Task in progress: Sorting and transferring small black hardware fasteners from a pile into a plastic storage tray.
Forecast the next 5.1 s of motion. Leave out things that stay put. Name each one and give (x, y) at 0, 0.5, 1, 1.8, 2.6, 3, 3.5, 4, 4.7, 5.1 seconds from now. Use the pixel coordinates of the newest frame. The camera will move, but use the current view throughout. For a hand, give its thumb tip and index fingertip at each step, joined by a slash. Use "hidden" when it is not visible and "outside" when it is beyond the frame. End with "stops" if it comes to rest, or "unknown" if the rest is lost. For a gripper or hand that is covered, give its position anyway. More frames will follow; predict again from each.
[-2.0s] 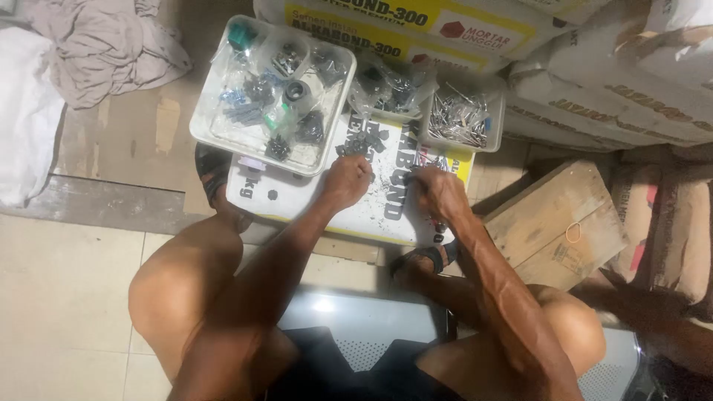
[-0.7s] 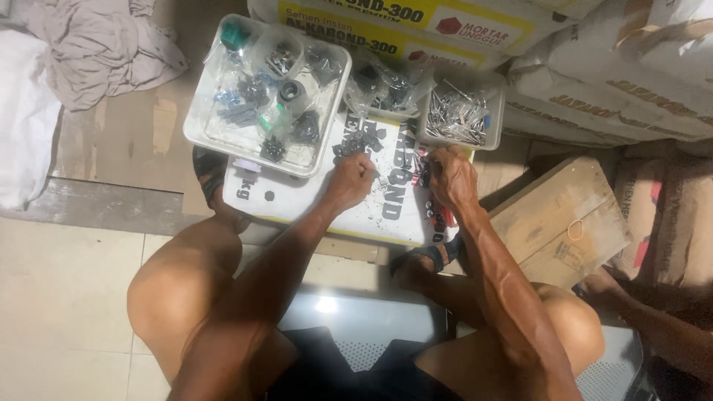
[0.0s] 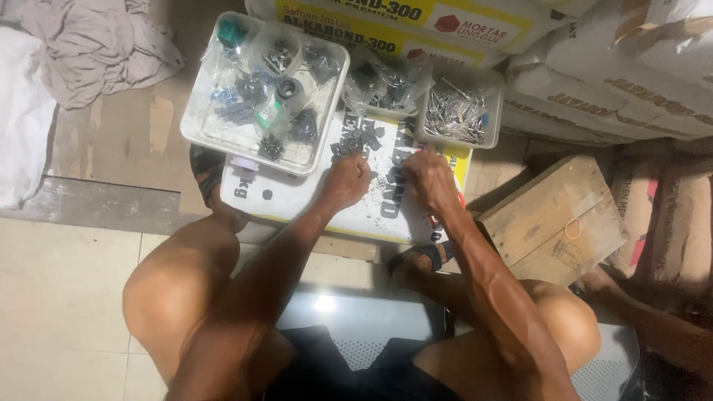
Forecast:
small black fastener: hidden hidden hidden hidden hidden hidden (448, 164) (426, 181) (407, 148) (399, 165)
left hand: (364, 171)/(366, 176) (358, 172)/(356, 181) (362, 174)/(359, 181) (368, 175)/(369, 170) (376, 179)/(378, 180) (380, 177)/(382, 178) (407, 181)/(409, 178) (409, 187)/(408, 193) (398, 155)/(403, 167) (396, 163)/(394, 164)
right hand: (412, 182)/(406, 171) (446, 207)/(439, 206) (439, 197)/(439, 195) (449, 172)/(448, 174) (439, 175)/(442, 176) (436, 179)/(440, 180) (446, 184)/(449, 178) (435, 192)/(431, 179) (416, 155)/(409, 143) (400, 172)/(401, 164)

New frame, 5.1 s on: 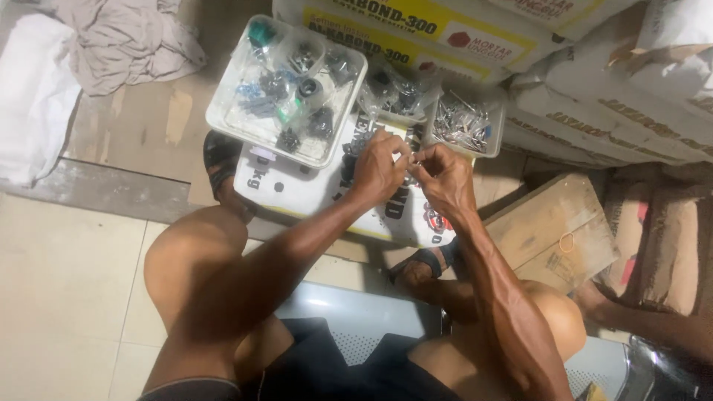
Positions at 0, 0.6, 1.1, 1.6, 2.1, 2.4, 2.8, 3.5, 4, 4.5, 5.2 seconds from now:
small black fastener: hidden hidden hidden hidden (420, 160) (410, 174) (407, 164) hidden hidden hidden hidden
left hand: (407, 159)/(405, 159) (367, 165)/(368, 163) (376, 176)/(373, 179) (380, 183)/(380, 184) (403, 176)/(407, 179) (396, 180)/(398, 187) (400, 163)/(394, 153) (367, 163)/(367, 167) (373, 170)/(368, 176) (399, 182)/(401, 173) (396, 171)/(400, 171)
right hand: (410, 166)/(412, 159) (414, 187)/(418, 180) (435, 195)/(441, 193) (432, 189)/(435, 200) (425, 164)/(425, 160) (411, 178)/(411, 175) (411, 173)/(408, 163) (413, 183)/(413, 178) (428, 212)/(434, 209) (418, 180)/(420, 171) (419, 174)/(421, 169)

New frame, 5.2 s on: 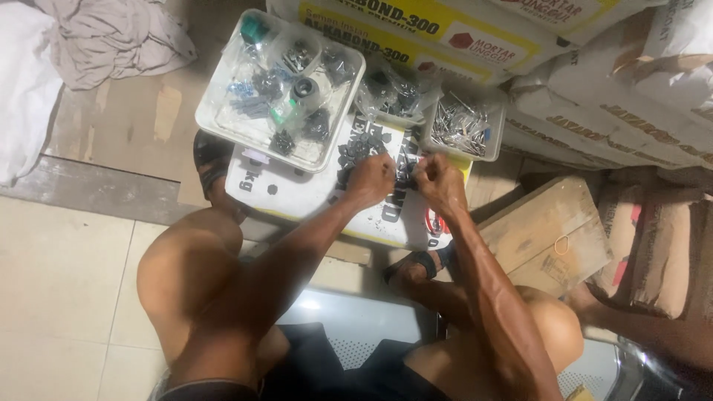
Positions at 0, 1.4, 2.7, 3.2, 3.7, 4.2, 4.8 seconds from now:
small black fastener: (421, 164) (390, 165) (403, 167) (406, 152) hidden hidden hidden
left hand: (392, 173)/(396, 172) (388, 163)/(390, 160) (390, 173)/(391, 178) (402, 152)/(395, 150) (376, 161)/(369, 160) (373, 171)/(370, 176) (380, 173)/(380, 178)
right hand: (416, 177)/(418, 172) (391, 178)/(384, 171) (409, 173)/(407, 166) (414, 156)/(410, 144) (398, 181)/(398, 173) (418, 174)/(416, 171) (418, 188)/(416, 183)

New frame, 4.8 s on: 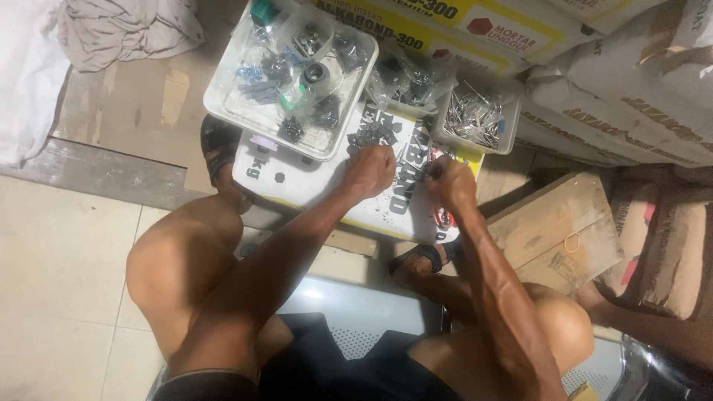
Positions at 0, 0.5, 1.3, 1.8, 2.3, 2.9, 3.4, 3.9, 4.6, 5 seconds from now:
small black fastener: (432, 172) (425, 163) (411, 159) (416, 161) (411, 164) (414, 163) (421, 157) (415, 158) hidden hidden
left hand: (389, 164)/(388, 170) (415, 171)/(419, 172) (396, 165)/(397, 170) (401, 164)/(404, 168) (398, 166)/(401, 171) (406, 162)/(406, 165) (406, 169)/(409, 164) (408, 159)/(408, 158) (382, 154)/(380, 151) (415, 177)/(411, 178)
right hand: (427, 181)/(425, 175) (428, 162)/(428, 154) (421, 166)/(419, 154) (424, 168)/(423, 158) (418, 166)/(414, 157) (407, 168)/(411, 162) (417, 178)/(416, 174) (417, 169)/(416, 165) (425, 177)/(424, 171) (447, 164)/(442, 159)

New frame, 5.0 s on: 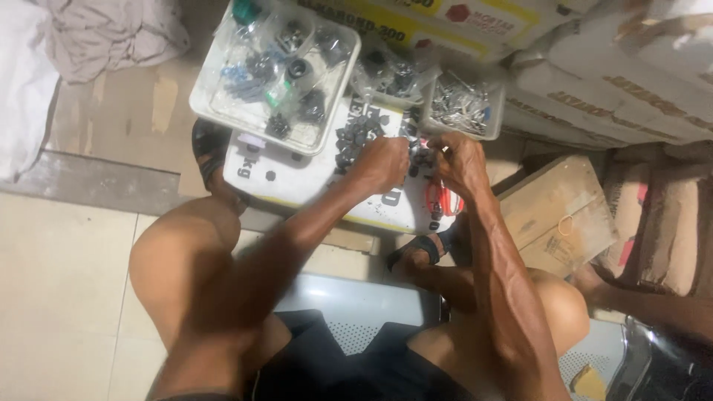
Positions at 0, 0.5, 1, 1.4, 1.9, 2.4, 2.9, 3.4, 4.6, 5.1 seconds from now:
small black fastener: hidden hidden (427, 156) (417, 147) (416, 153) (414, 142) (405, 159) hidden hidden hidden
left hand: (404, 167)/(400, 169) (392, 172)/(385, 176) (410, 151)/(404, 141) (408, 148)/(412, 151) (410, 154)/(411, 160) (407, 141)/(405, 144) (400, 154)/(394, 155) (376, 159)/(375, 158) (372, 158)/(370, 165) (384, 159)/(391, 148)
right hand: (435, 153)/(430, 148) (431, 175)/(440, 176) (424, 167)/(429, 167) (421, 154)/(424, 148) (416, 163)/(416, 150) (420, 149)/(422, 139) (406, 170)/(408, 166) (414, 176)/(417, 169) (425, 175)/(422, 161) (420, 156)/(422, 153)

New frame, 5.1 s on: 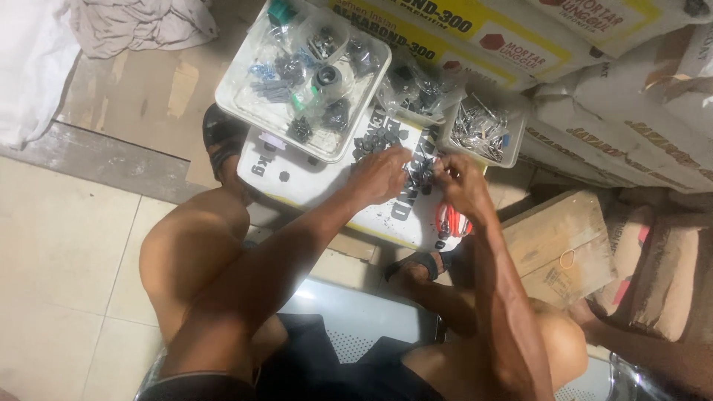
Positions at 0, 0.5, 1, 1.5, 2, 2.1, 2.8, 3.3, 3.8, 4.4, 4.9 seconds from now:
small black fastener: (440, 165) (431, 159) (415, 173) (415, 170) hidden hidden hidden hidden hidden hidden hidden
left hand: (401, 175)/(408, 164) (410, 172)/(411, 174) (400, 181)/(402, 183) (413, 165)/(411, 167) (389, 164)/(388, 165) (381, 162)/(381, 165) (400, 169)/(395, 174) (405, 175)/(405, 179) (412, 172)/(415, 168) (440, 197)/(470, 188) (433, 193)/(432, 199)
right hand: (436, 175)/(437, 173) (437, 164)/(436, 155) (415, 180)/(415, 171) (416, 175)/(415, 167) (415, 195)/(416, 191) (420, 192)/(420, 188) (447, 198)/(448, 187) (455, 185)/(451, 188) (447, 192)/(448, 178) (458, 206)/(453, 203) (473, 203)/(472, 193)

